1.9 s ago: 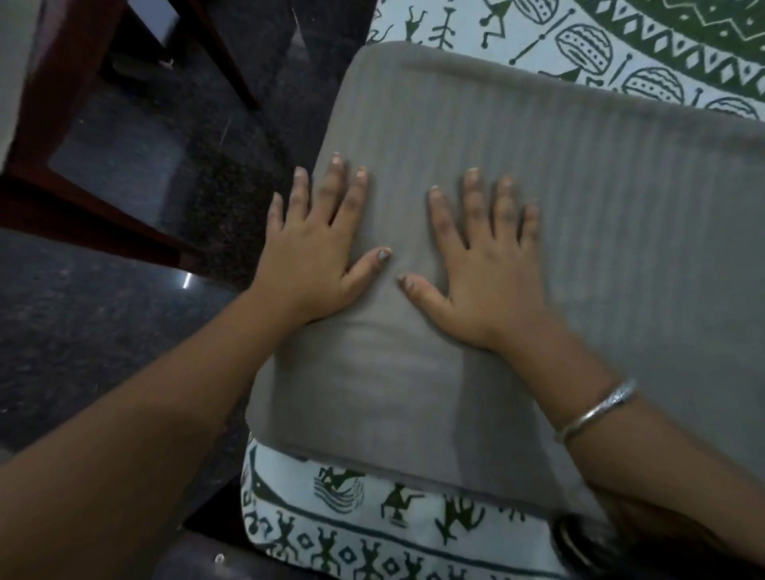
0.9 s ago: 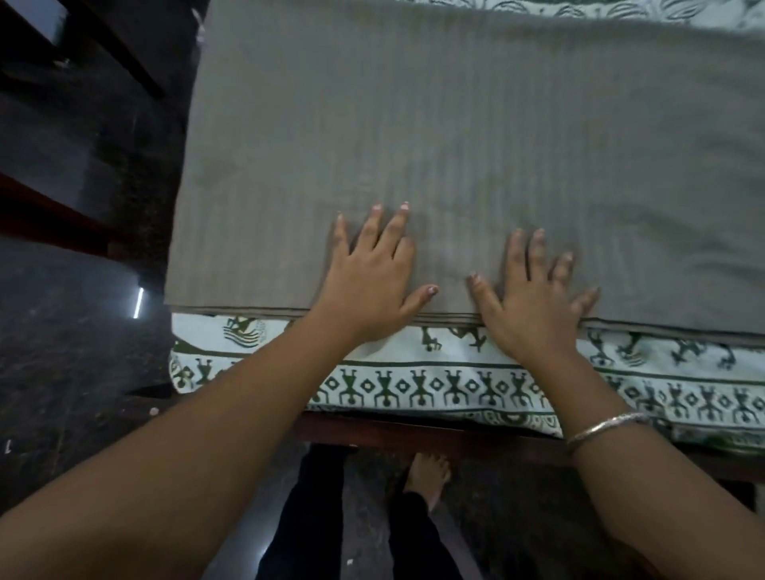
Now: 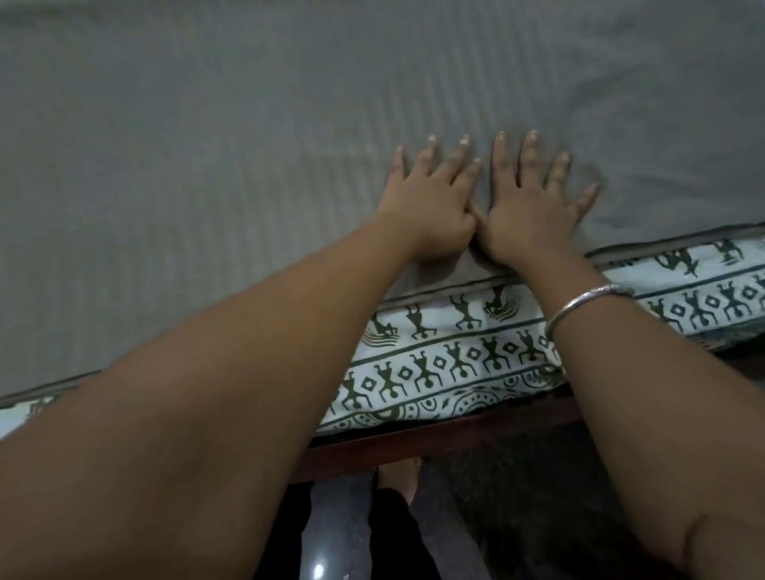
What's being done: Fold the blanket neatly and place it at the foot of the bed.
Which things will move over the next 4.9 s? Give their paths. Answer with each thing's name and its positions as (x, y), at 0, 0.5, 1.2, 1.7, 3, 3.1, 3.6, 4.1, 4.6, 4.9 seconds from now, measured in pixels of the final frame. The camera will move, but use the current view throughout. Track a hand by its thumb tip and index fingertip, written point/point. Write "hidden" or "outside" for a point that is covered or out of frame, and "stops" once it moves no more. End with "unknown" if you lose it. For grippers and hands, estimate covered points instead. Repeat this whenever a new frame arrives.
left hand: (465, 206)/(475, 149) (500, 207)/(495, 147) (472, 310)/(475, 229) unknown
right hand: (462, 189)/(502, 135) (504, 183)/(542, 131) (498, 236)/(566, 174) unknown

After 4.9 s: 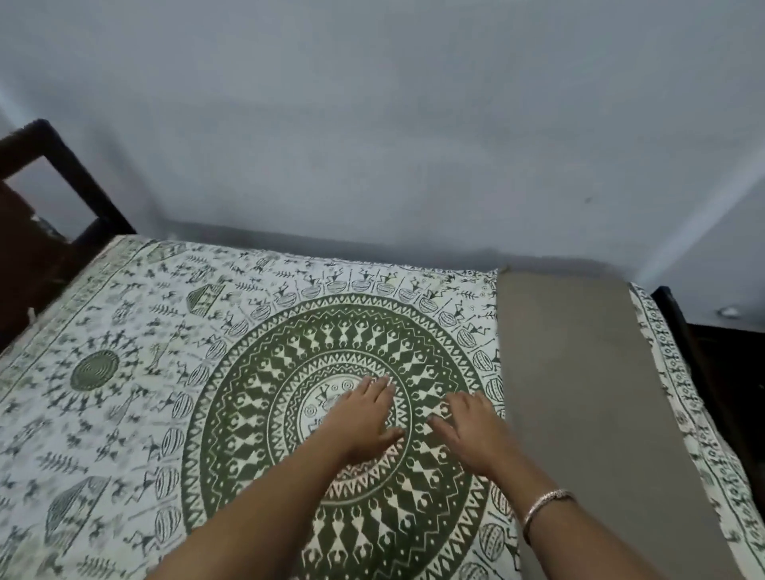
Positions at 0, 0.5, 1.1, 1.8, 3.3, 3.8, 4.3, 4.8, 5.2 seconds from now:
left hand: (405, 427)/(395, 377) (380, 331)/(386, 300) (420, 319)/(426, 298) (394, 289)/(392, 268) (291, 287)/(290, 268) (272, 286)/(265, 269) (228, 279)/(224, 259) (193, 272)/(195, 255) (162, 267)/(164, 250)
right hand: (429, 419)/(445, 392) (401, 337)/(430, 337) (427, 311)/(449, 299) (401, 295)/(405, 279) (312, 300)/(333, 277) (307, 292)/(322, 269) (263, 294)/(279, 278) (264, 291)/(280, 274) (193, 285)/(211, 268)

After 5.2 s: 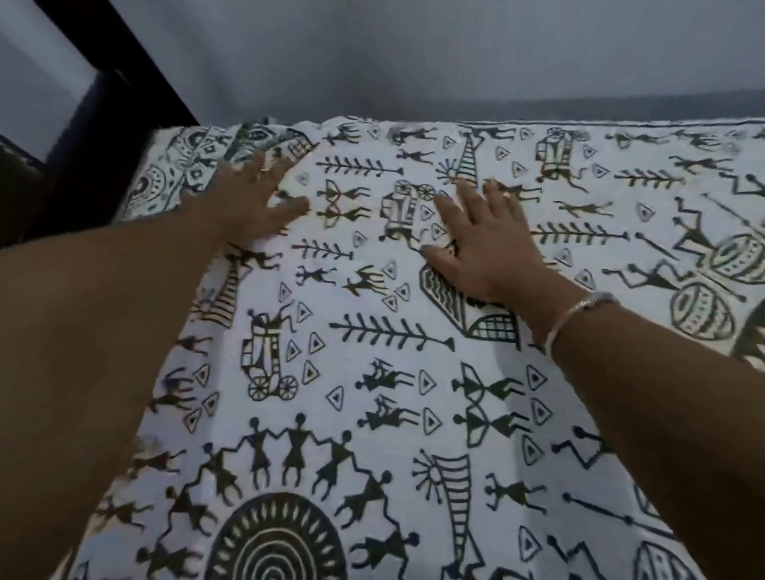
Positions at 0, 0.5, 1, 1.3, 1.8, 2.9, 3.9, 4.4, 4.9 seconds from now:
left hand: (309, 203)/(287, 157) (224, 174)/(180, 149) (186, 174)/(153, 154) (189, 242)/(149, 200) (155, 329)/(118, 280) outside outside outside outside
right hand: (424, 244)/(442, 188) (366, 241)/(394, 172) (364, 243)/(395, 175) (363, 243)/(392, 176) (169, 395)/(196, 300) outside outside outside outside

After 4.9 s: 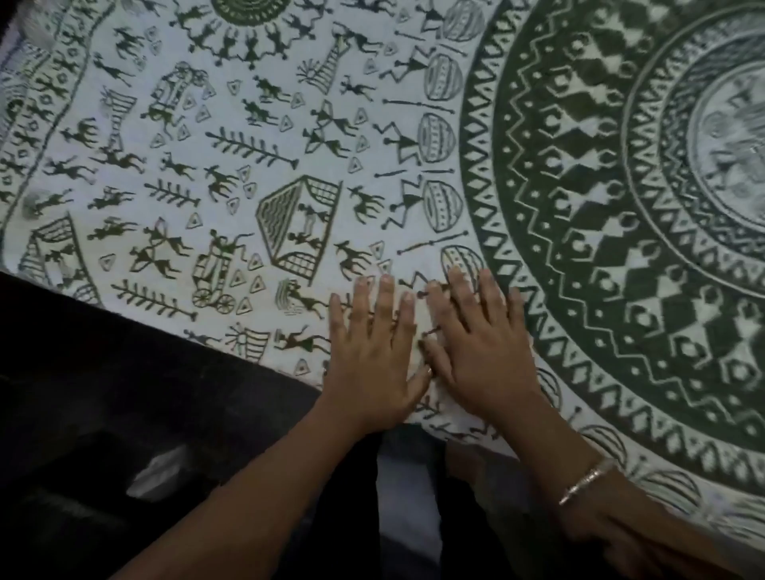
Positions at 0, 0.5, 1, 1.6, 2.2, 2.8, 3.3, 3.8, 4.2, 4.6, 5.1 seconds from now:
left hand: (426, 363)/(404, 298) (624, 437)/(593, 356) outside outside outside outside outside outside outside outside outside
right hand: (426, 335)/(440, 289) (636, 390)/(647, 339) outside outside outside outside outside outside outside outside outside

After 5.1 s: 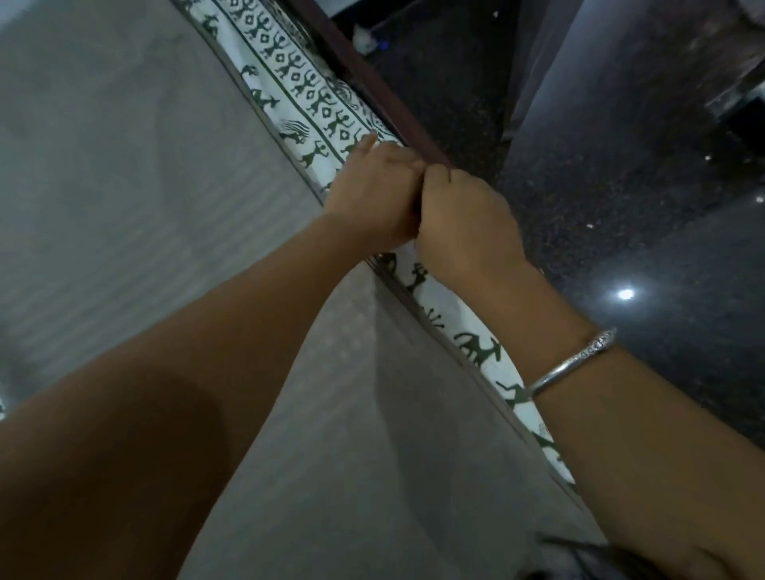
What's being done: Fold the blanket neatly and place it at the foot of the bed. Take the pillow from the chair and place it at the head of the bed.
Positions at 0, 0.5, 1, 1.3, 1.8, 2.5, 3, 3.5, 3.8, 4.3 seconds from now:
left hand: (425, 198)/(425, 175) (378, 188)/(397, 142) (331, 304)/(311, 261) (330, 399)/(296, 341) outside/(373, 552) unknown
right hand: (431, 201)/(428, 177) (376, 211)/(404, 159) (346, 333)/(343, 284) (347, 472)/(350, 390) outside/(419, 507) unknown

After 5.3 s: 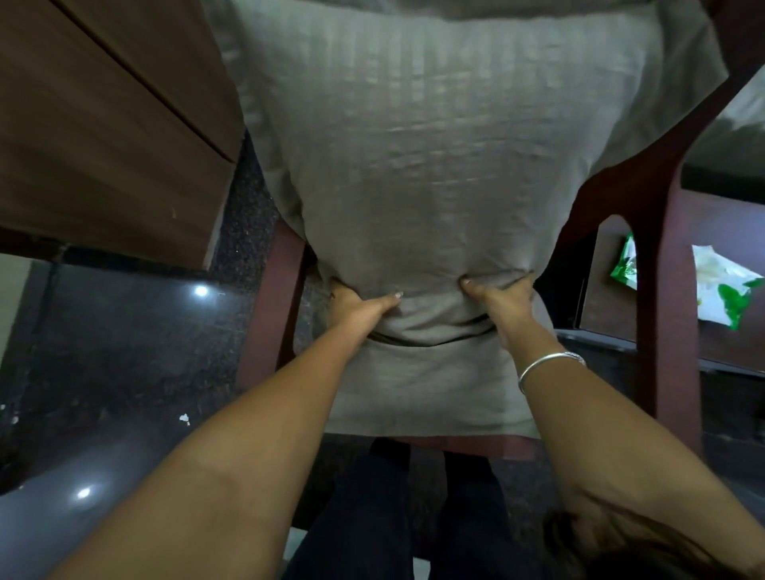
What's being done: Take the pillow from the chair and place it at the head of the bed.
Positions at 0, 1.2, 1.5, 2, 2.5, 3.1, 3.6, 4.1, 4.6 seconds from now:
grey-beige pillow: (436, 203) (154, 503) hidden hidden hidden hidden hidden outside outside
left hand: (402, 289)/(340, 279) (149, 560)/(107, 535) unknown
right hand: (461, 277)/(530, 276) (269, 509)/(274, 407) unknown

